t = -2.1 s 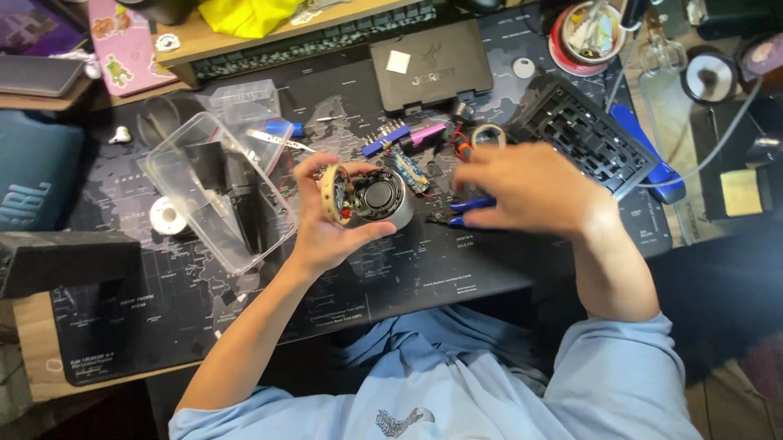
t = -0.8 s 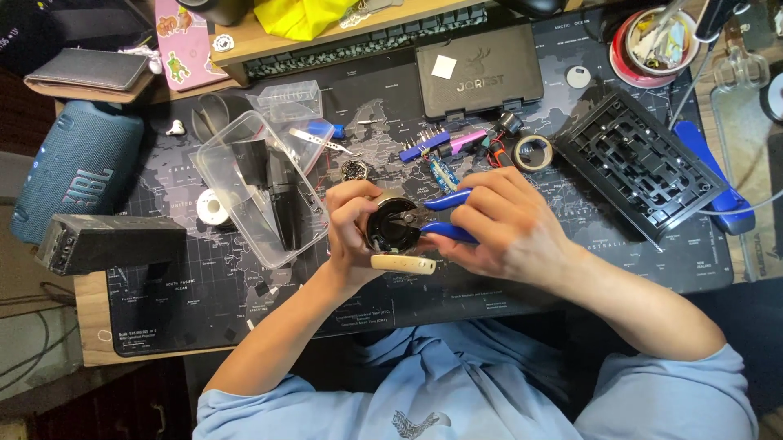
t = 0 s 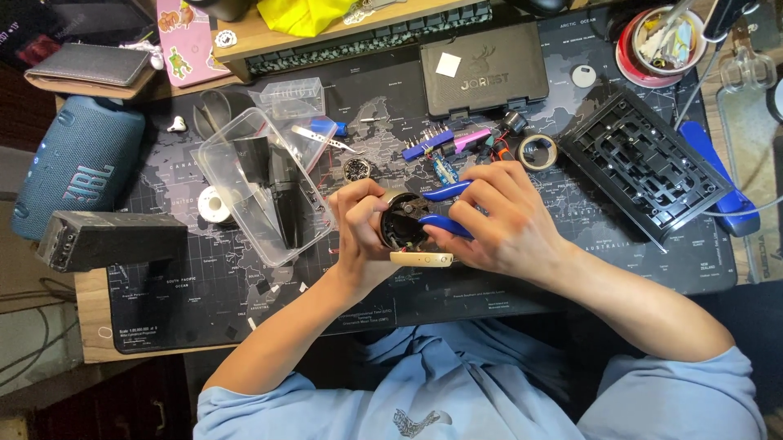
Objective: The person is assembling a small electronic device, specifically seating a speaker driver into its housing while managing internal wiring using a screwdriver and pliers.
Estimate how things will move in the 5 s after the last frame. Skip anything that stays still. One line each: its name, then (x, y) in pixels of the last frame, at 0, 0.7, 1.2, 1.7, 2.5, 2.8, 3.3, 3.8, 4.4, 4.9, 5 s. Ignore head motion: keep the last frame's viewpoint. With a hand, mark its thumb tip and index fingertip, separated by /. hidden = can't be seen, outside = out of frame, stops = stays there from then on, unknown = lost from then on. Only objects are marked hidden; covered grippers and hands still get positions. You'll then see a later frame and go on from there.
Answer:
round speaker housing with cream lid: (409, 229) (406, 227) (422, 240) stops
blue-handled cutting pliers: (440, 209) (457, 201) (475, 181) (456, 202) (495, 192) (484, 222) (492, 228) stops
orange and black screwdriver: (502, 149) (502, 149) (502, 149) (502, 149) (502, 149) (502, 149) (502, 149) (502, 149) (505, 173) (506, 148) (490, 169)
left hand: (407, 211)/(385, 210) (436, 241)/(395, 190) (443, 280)/(430, 198) (402, 218)/(409, 202) (346, 269)/(346, 267) (284, 217)/(284, 213) (290, 200)/(305, 207) (307, 199)/(301, 200) (370, 201)/(368, 201) (391, 204)/(396, 201) (394, 205)/(395, 195)
right hand: (430, 224)/(460, 219) (447, 211)/(475, 210) (460, 186)/(490, 195) (449, 212)/(473, 214) (486, 201)/(519, 191) (478, 225)/(492, 212) (514, 152)/(511, 146) (521, 152)/(521, 137) (523, 196)/(511, 148) (499, 169)/(550, 73) (488, 184)/(551, 99)

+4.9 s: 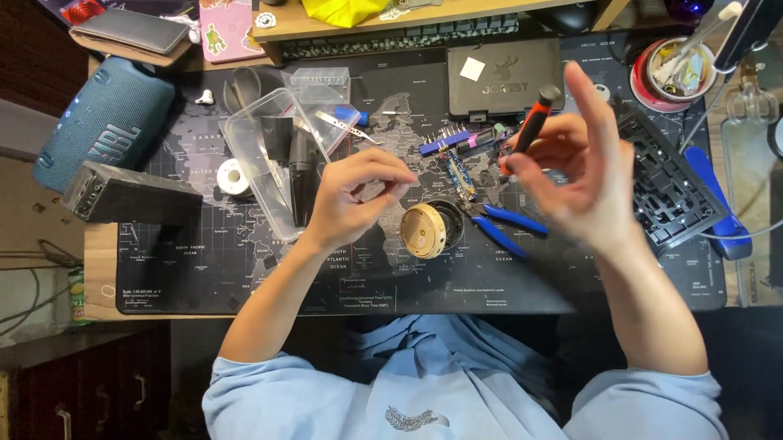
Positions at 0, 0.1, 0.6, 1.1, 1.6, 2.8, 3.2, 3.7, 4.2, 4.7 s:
orange and black screwdriver: (529, 131) (511, 145) (488, 180) (474, 188) (503, 160) (459, 179) stops
left hand: (407, 187)/(413, 183) (410, 188)/(413, 177) (427, 205)/(417, 167) (428, 202)/(433, 174) (435, 286)/(443, 194) (416, 251)/(420, 206) stops
right hand: (514, 162)/(573, 73) (503, 175)/(572, 95) (516, 201)/(508, 191) (461, 209)/(542, 184) (466, 193)/(496, 166) (453, 200)/(453, 189) stops

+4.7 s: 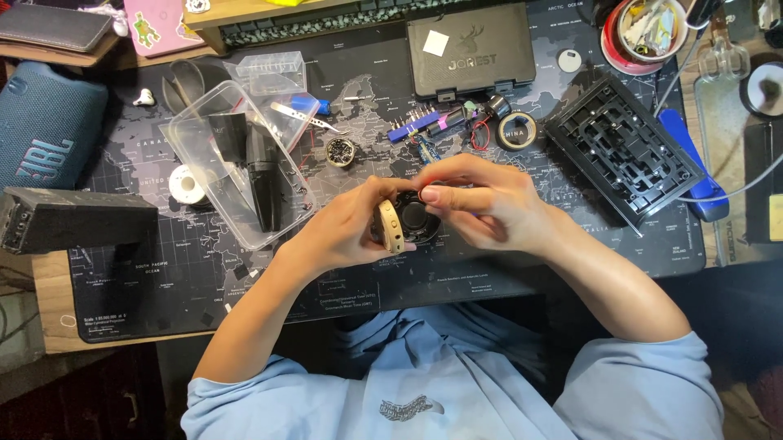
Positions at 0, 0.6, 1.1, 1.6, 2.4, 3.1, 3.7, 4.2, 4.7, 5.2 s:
orange and black screwdriver: (428, 193) (426, 193) (423, 193) (424, 192) (428, 208) (417, 193) (428, 191) (425, 190) (434, 185) (462, 177)
black hair trimmer: (263, 178) (263, 178) (263, 178) (263, 178) (263, 178) (263, 178) (263, 178) (263, 178) (263, 178) (269, 159)
left hand: (392, 249)/(391, 204) (393, 250)/(391, 204) (394, 250)/(393, 204) (394, 247)/(390, 203) (397, 252)/(397, 196) (409, 259)/(405, 197) (402, 257)/(403, 196) (400, 256)/(402, 196) (391, 266)/(391, 181) (299, 174)/(246, 134)
right hand: (429, 201)/(420, 194) (425, 199)/(419, 198) (428, 196)/(422, 193) (426, 203)/(415, 191) (430, 210)/(420, 201) (427, 208)/(418, 182) (422, 204)/(423, 182) (421, 202)/(423, 173) (419, 200)/(423, 188) (455, 180)/(489, 172)

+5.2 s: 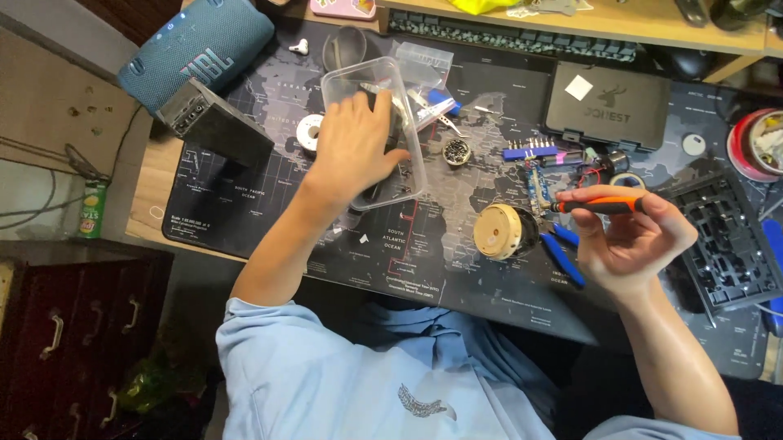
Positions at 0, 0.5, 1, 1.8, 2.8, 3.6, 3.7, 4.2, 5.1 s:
orange and black screwdriver: (599, 204) (599, 199) (599, 199) (607, 196) (616, 192) (617, 190) (618, 190) (612, 192) (608, 190)
black hair trimmer: (390, 132) (371, 94) (342, 58) (374, 70) (398, 83) (403, 81) (397, 76) (380, 67) (342, 46)
left hand: (409, 155)/(381, 103) (371, 115)/(366, 71) (344, 62)/(331, 25) (390, 88)/(380, 29) (415, 106)/(393, 62) (411, 102)/(400, 49) (410, 98)/(399, 42) (394, 84)/(387, 37) (360, 53)/(324, 22)
right hand: (581, 206)/(641, 207) (581, 200)/(637, 199) (582, 200)/(636, 197) (587, 203)/(649, 194) (592, 203)/(655, 189) (593, 202)/(658, 187) (593, 200)/(659, 187) (591, 200)/(653, 192) (587, 198)/(648, 188)

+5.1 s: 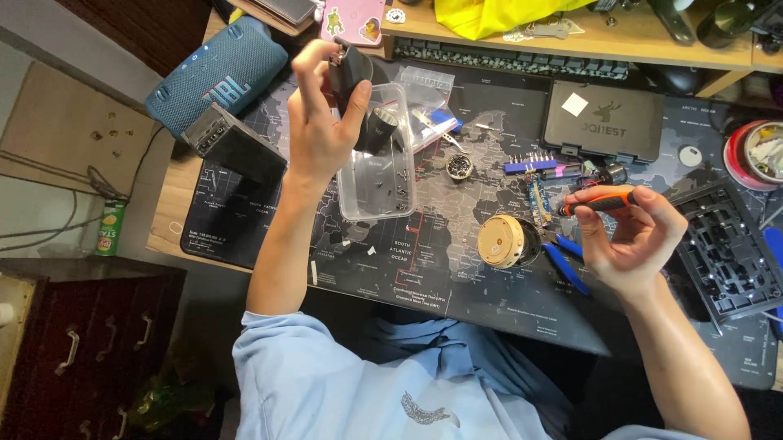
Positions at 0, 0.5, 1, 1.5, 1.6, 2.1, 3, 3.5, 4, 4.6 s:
black hair trimmer: (351, 76) (365, 82) (395, 94) (386, 96) (385, 99) (382, 106) stops
left hand: (367, 82)/(335, 56) (386, 94)/(356, 61) (415, 105)/(389, 46) (403, 100)/(382, 51) (394, 95)/(379, 57) (364, 172)/(369, 185) (385, 185)/(384, 196) (397, 188)/(395, 191) (393, 187)/(386, 189) (393, 151)/(385, 165)
right hand: (583, 210)/(636, 199) (583, 211)/(637, 199) (581, 212)/(632, 199) (579, 212)/(625, 196) (577, 212)/(625, 195) (577, 211)/(624, 195) (576, 211)/(620, 201) stops

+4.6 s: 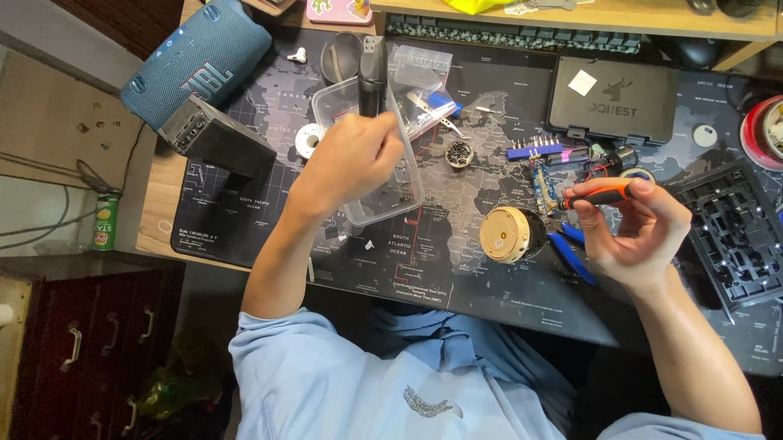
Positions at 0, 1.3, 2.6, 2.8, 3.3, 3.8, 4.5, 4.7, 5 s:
round speaker housing with cream lid: (511, 235) (511, 235) (511, 235) (511, 235) (514, 236) (526, 222) (532, 242) (532, 225) (525, 203)
orange and black screwdriver: (599, 194) (695, 224) (665, 222) (655, 222) (669, 204) (718, 233) (676, 240) (689, 182) (647, 160)
left hand: (388, 139)/(379, 155) (539, 217)/(564, 160) (542, 225)/(565, 171) (545, 230)/(568, 174) (491, 274)/(536, 204) (534, 250)/(545, 183) (540, 257)/(538, 203) (535, 233)/(535, 186) (518, 218)/(526, 167)
right hand: (586, 204)/(637, 191) (640, 226)/outside (613, 238)/(753, 220) (611, 239)/(739, 215) (620, 225)/(735, 189) (651, 229)/outside (628, 235)/outside (649, 188)/(772, 167) (610, 160)/(690, 143)

